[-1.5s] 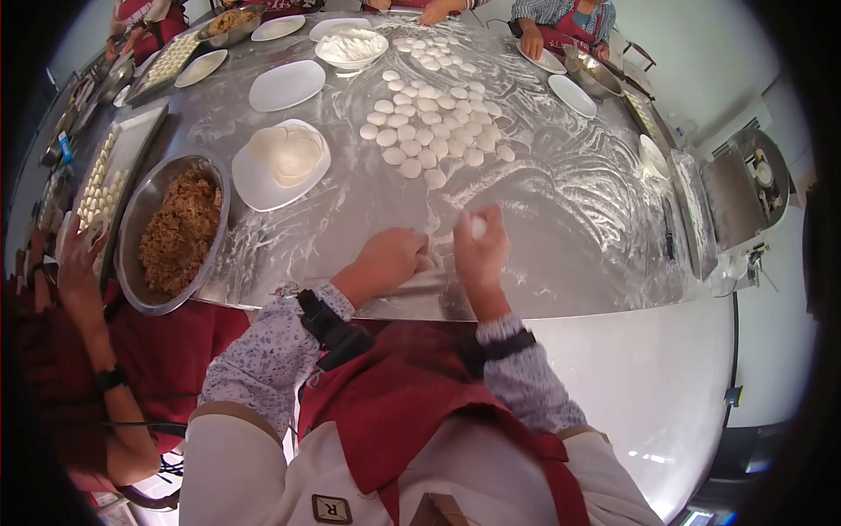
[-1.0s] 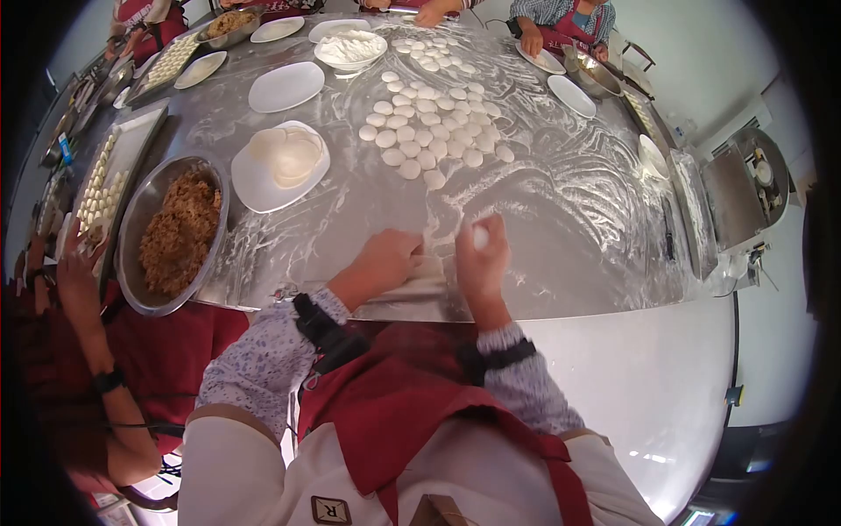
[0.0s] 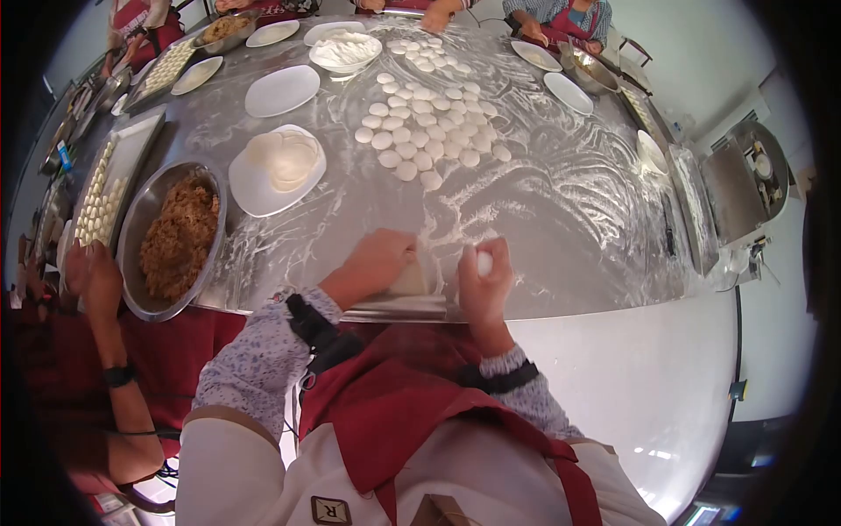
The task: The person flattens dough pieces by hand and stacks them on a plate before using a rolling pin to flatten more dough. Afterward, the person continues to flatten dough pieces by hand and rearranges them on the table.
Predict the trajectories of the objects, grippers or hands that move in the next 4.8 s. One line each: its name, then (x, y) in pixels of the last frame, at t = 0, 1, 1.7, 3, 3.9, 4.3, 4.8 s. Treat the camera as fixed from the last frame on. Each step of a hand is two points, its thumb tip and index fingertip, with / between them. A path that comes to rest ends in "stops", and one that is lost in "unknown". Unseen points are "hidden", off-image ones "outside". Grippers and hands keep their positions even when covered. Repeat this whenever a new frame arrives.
metal rolling pin with white handle: (413, 306) (414, 309) (402, 276) (412, 308) (405, 292) (404, 287) (397, 307)
white dough piece: (409, 275) (423, 249) (417, 270) (414, 276) (417, 269) (413, 265) (309, 169)
left hand: (411, 254)/(409, 250) (422, 230)/(417, 230) (429, 251)/(427, 245) (413, 258)/(410, 253) (420, 256)/(423, 246) (417, 257)/(419, 249) (295, 157)/(298, 145)
right hand: (466, 250)/(476, 252) (466, 259)/(475, 261) (449, 197)/(459, 200) (468, 247)/(475, 249) (463, 223)/(470, 229) (458, 213)/(465, 218) (469, 245)/(475, 253)

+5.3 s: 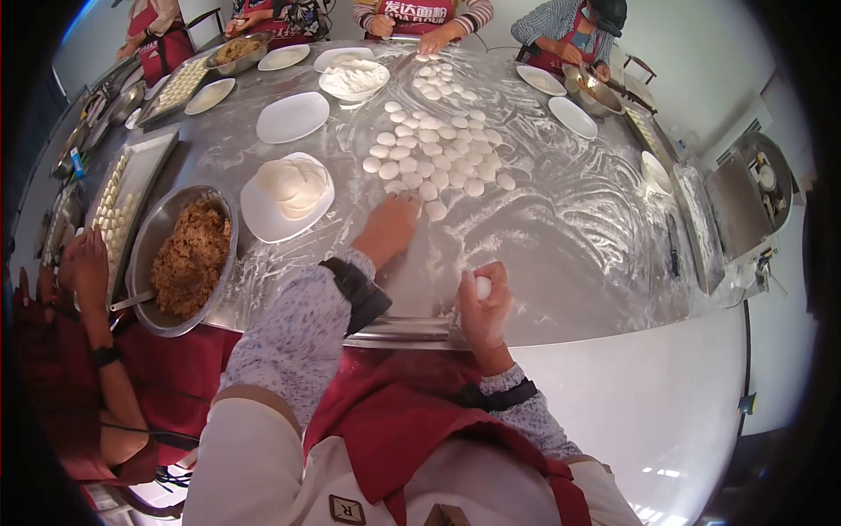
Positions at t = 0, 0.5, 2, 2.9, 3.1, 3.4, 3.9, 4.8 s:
metal rolling pin with white handle: (410, 330) (406, 333) (414, 333) (414, 333) (403, 306) (415, 337) (413, 325) (405, 310)
white dough piece: (411, 201) (397, 289) (418, 310) (419, 305) (413, 301) (416, 307) (413, 303) (417, 295)
left hand: (413, 217)/(417, 205) (388, 287)/(385, 275) (419, 296)/(412, 293) (415, 291)/(410, 286) (422, 283)/(417, 278) (413, 288)/(408, 284) (410, 291)/(405, 284) (421, 280)/(419, 275)
right hand: (468, 272)/(475, 279) (465, 276)/(473, 280) (472, 277)/(476, 283) (465, 274)/(473, 277) (450, 228)/(462, 231) (467, 286)/(477, 288) (467, 270)/(475, 272) (452, 236)/(463, 238)

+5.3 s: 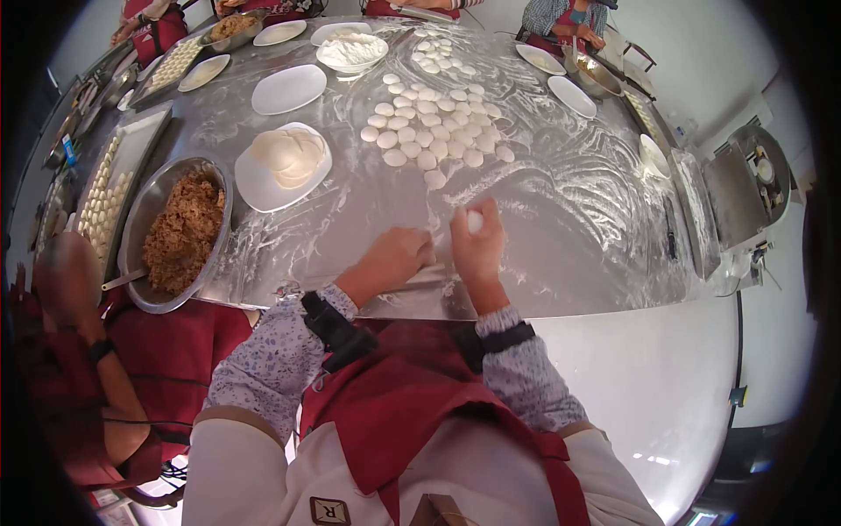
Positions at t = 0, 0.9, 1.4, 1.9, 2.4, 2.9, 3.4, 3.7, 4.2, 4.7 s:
metal rolling pin with white handle: (407, 283) (403, 274) (408, 279) (411, 286) (397, 302) (410, 297) (414, 299) (416, 306) (414, 290) (408, 280)
white dough piece: (420, 266) (415, 267) (415, 268) (415, 270) (389, 248) (285, 153) stops
white dough piece: (435, 179) (435, 179) (435, 179) (435, 179) (435, 179) (435, 179) (411, 259) (418, 276) (422, 272) (417, 268)
left hand: (423, 250)/(424, 245) (417, 253)/(418, 248) (418, 255)/(415, 251) (414, 258)/(412, 252) (382, 225)/(381, 219) (425, 156)/(431, 142) (407, 256)/(405, 244) (424, 267)/(423, 258) (420, 268)/(416, 265) (425, 260)/(420, 257)
right hand: (459, 208)/(469, 211) (454, 199)/(464, 202) (457, 208)/(469, 211) (462, 219)/(472, 222) (473, 246)/(479, 252) (464, 236)/(473, 239) (466, 242)/(474, 245) (465, 243)/(476, 244) (462, 229)/(472, 233) (458, 209)/(466, 211)

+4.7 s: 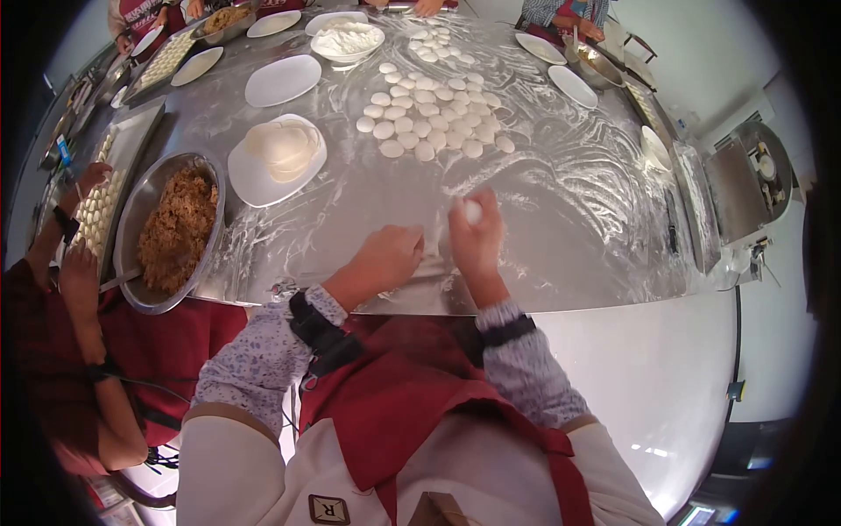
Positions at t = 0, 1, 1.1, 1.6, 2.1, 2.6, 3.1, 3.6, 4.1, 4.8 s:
metal rolling pin with white handle: (406, 276) (401, 267) (405, 275) (411, 287) (413, 293) (410, 290) (399, 288) (397, 294) (413, 293) (402, 273)
white dough piece: (415, 263) (417, 261) (420, 264) (423, 264) (414, 265) (418, 265) (419, 265) (270, 141) (281, 146) (281, 146)
white dough piece: (390, 149) (390, 149) (390, 149) (390, 149) (390, 149) (390, 149) (390, 149) (390, 149) (415, 224) (422, 255)
left hand: (423, 255)/(418, 251) (424, 244)/(419, 238) (422, 241)/(417, 235) (414, 253)/(416, 247) (411, 251)/(413, 244) (409, 249)/(410, 245) (423, 263)/(421, 250) (312, 147)/(316, 129) (411, 225)/(410, 217) (432, 246)/(425, 241)
right hand: (457, 202)/(466, 204) (449, 185)/(460, 187) (456, 200)/(467, 201) (464, 221)/(475, 223) (466, 229)/(476, 232) (469, 223)/(473, 229) (469, 225)/(474, 232) (463, 235)/(471, 237) (466, 233)/(476, 236) (453, 194)/(464, 197)

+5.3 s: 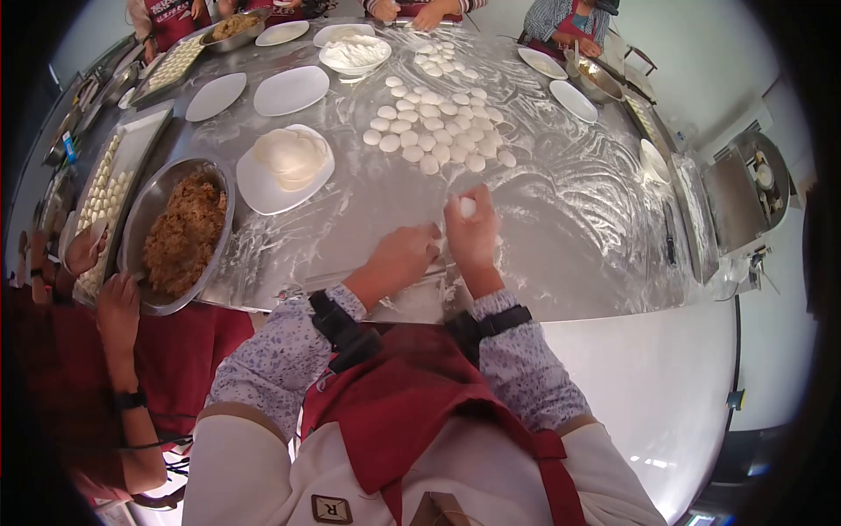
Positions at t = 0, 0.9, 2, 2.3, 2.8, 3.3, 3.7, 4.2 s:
metal rolling pin with white handle: (402, 275) (403, 272) (403, 275) (413, 291) (413, 294) (414, 291) (417, 312) (417, 311)
white dough piece: (426, 260) (422, 265) (418, 271) (427, 273) (427, 270) (420, 270) (414, 280) (412, 277)
left hand: (435, 247)/(429, 244) (428, 249)/(423, 244) (430, 245)/(426, 244) (425, 266)/(423, 261) (426, 265)/(425, 260) (414, 261)/(415, 257) (408, 259)/(411, 253) (410, 253)/(408, 251)
right hand: (454, 199)/(465, 202) (454, 195)/(462, 201) (455, 196)/(463, 202) (465, 227)/(474, 230) (465, 232)/(473, 236) (466, 230)/(474, 232) (475, 255)/(482, 261) (471, 259)/(479, 260)

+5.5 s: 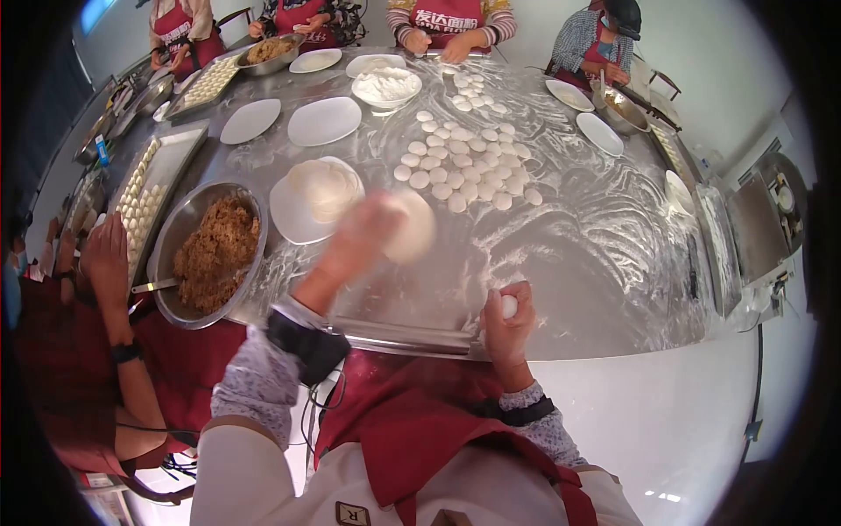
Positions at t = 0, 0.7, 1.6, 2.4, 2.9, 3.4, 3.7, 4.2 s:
metal rolling pin with white handle: (420, 342) (438, 337) (437, 344) (427, 308) (431, 313) (432, 322) stops
white dough piece: (405, 225) (323, 188) stops
white dough piece: (457, 203) (457, 248) (450, 315) (445, 303) (448, 305) (448, 306) (443, 310) (443, 309)
left hand: (395, 218)/(389, 200) (452, 242)/(457, 234) (453, 301)/(449, 296) (452, 280)/(448, 273) (452, 280)/(448, 275) (454, 292)/(449, 288) (446, 298)/(442, 294) (450, 297)/(443, 295)
right hand: (490, 294)/(497, 298) (490, 286)/(499, 291) (491, 289)/(498, 293) (476, 236)/(486, 237) (483, 245)/(491, 249) (487, 253)/(495, 259) stops

